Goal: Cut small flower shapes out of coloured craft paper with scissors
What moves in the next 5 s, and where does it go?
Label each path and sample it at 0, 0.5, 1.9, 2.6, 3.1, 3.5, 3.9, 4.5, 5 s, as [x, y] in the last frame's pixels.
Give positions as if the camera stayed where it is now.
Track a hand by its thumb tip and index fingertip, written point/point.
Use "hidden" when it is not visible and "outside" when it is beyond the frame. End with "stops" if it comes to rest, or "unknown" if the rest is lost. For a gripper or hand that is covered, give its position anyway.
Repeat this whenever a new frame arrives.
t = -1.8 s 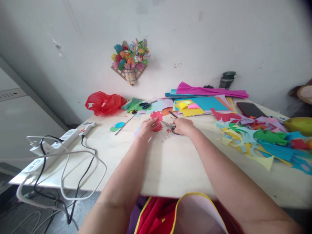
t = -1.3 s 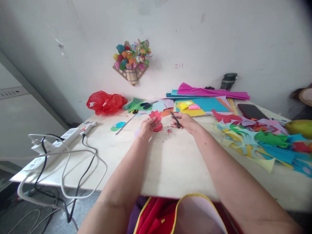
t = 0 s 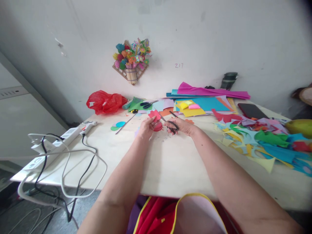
red paper flower: [155, 116] [155, 116] [155, 116] [154, 119] [156, 121] [164, 126] [163, 122] [154, 115] [152, 115]
black-handled scissors: [168, 123] [168, 123] [168, 123] [173, 125] [178, 117] [172, 117] [171, 117] [173, 120] [172, 127]
left hand: [156, 117]/[153, 116] [156, 117]/[154, 115] [156, 117]/[153, 116] [153, 120]/[153, 116] [156, 122]/[155, 119] [163, 127]/[162, 126] [161, 124]/[160, 122] [153, 117]/[149, 117] [150, 117]/[149, 116]
right hand: [162, 124]/[168, 128] [162, 124]/[167, 128] [163, 125]/[166, 128] [171, 130]/[173, 133] [173, 123]/[175, 121] [165, 124]/[168, 117] [164, 121]/[166, 116] [165, 123]/[170, 123] [169, 133]/[174, 133]

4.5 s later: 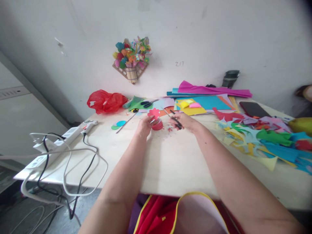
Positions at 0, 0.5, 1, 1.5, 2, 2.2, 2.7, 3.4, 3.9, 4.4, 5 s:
black-handled scissors: [174, 119] [173, 126] [170, 126] [170, 126] [168, 127] [168, 127] [168, 126] [168, 126] [168, 126] [170, 129] [174, 122]
right hand: [165, 122]/[171, 122] [170, 132]/[175, 132] [166, 133]/[171, 131] [165, 134]/[169, 131] [165, 133]/[169, 131] [165, 132]/[168, 131] [165, 132]/[168, 131] [163, 133]/[168, 132] [162, 134]/[168, 131] [166, 137]/[171, 133] [167, 123]/[172, 126]

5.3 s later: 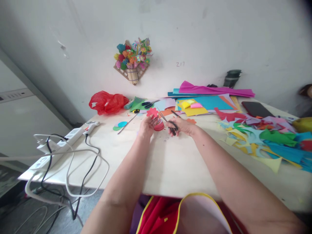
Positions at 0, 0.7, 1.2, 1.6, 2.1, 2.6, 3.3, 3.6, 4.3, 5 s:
red paper flower: [153, 113] [154, 114] [154, 114] [154, 114] [154, 114] [154, 114] [155, 117] [157, 118] [160, 120] [160, 121]
black-handled scissors: [169, 124] [165, 126] [165, 125] [165, 125] [165, 125] [166, 125] [176, 127] stops
left hand: [152, 116]/[151, 115] [153, 117]/[153, 115] [154, 116]/[154, 115] [154, 116]/[153, 116] [154, 116]/[153, 115] [153, 116]/[152, 115] [152, 118]/[152, 116] [155, 120]/[154, 118] [157, 122]/[156, 120] [157, 122]/[156, 119]
right hand: [161, 124]/[168, 128] [157, 124]/[162, 127] [157, 123]/[161, 127] [157, 123]/[161, 126] [157, 123]/[162, 126] [158, 123]/[163, 127] [173, 134]/[176, 134] [172, 135]/[175, 134] stops

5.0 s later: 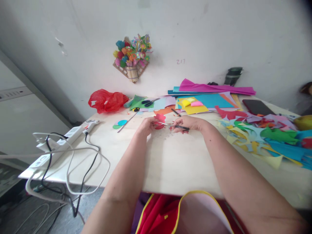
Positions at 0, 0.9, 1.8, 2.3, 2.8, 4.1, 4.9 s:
red paper flower: [160, 119] [160, 118] [160, 119] [159, 118] [151, 113] [161, 114] [163, 114]
left hand: [157, 120]/[156, 118] [158, 120]/[158, 118] [157, 120]/[157, 118] [157, 119]/[156, 117] [151, 114]/[148, 114] [161, 116]/[158, 117] [163, 116]/[159, 119]
right hand: [170, 134]/[173, 131] [170, 134]/[173, 131] [169, 133]/[173, 132] [168, 134]/[173, 132] [172, 133]/[173, 131] [165, 118]/[166, 118] [167, 119]/[167, 118]

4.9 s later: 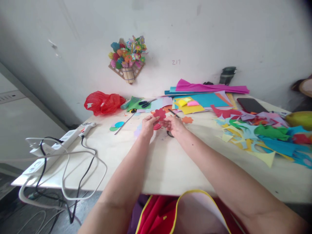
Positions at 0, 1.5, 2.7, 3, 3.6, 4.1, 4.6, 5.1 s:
red paper flower: [159, 115] [157, 114] [159, 117] [163, 122] [162, 120] [161, 118] [155, 117] [152, 115]
black-handled scissors: [169, 131] [169, 131] [169, 131] [169, 131] [169, 131] [169, 131] [168, 129] [169, 124]
left hand: [160, 117]/[155, 120] [158, 115]/[154, 118] [159, 119]/[157, 119] [163, 123]/[160, 122] [163, 120]/[161, 119] [162, 119]/[160, 119] [156, 117]/[155, 117] [152, 116]/[150, 115]
right hand: [164, 120]/[163, 118] [158, 120]/[159, 120] [169, 113]/[168, 113] [162, 116]/[167, 119] [161, 118]/[165, 118] [164, 116]/[165, 117] [173, 133]/[170, 129] [173, 126]/[171, 123]

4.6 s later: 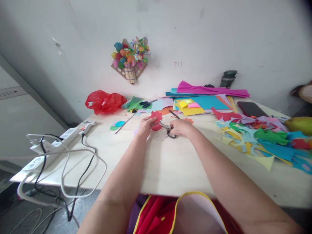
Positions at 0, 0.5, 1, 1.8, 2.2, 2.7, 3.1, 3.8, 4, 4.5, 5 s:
red paper flower: [156, 117] [153, 115] [150, 114] [151, 114] [152, 114] [152, 114] [152, 114] [152, 115] [152, 115] [150, 116] [154, 119]
black-handled scissors: [169, 129] [169, 125] [170, 121] [162, 125] [162, 125] [162, 125] [162, 125] [162, 125] [162, 125] [165, 125] [168, 128]
left hand: [157, 118]/[155, 118] [153, 116]/[151, 116] [150, 115]/[149, 115] [152, 115]/[152, 114] [152, 115]/[152, 113] [153, 115]/[153, 113] [152, 115]/[153, 113] [153, 115]/[152, 112] [152, 115]/[153, 113] [149, 117]/[147, 116] [151, 119]/[151, 117]
right hand: [173, 134]/[171, 130] [173, 128]/[171, 124] [162, 120]/[166, 122] [154, 123]/[159, 127] [154, 123]/[159, 127] [154, 123]/[159, 127] [154, 124]/[160, 127] [155, 125]/[160, 127] [154, 125]/[160, 128] [160, 128]/[167, 130] [166, 135]/[169, 134]

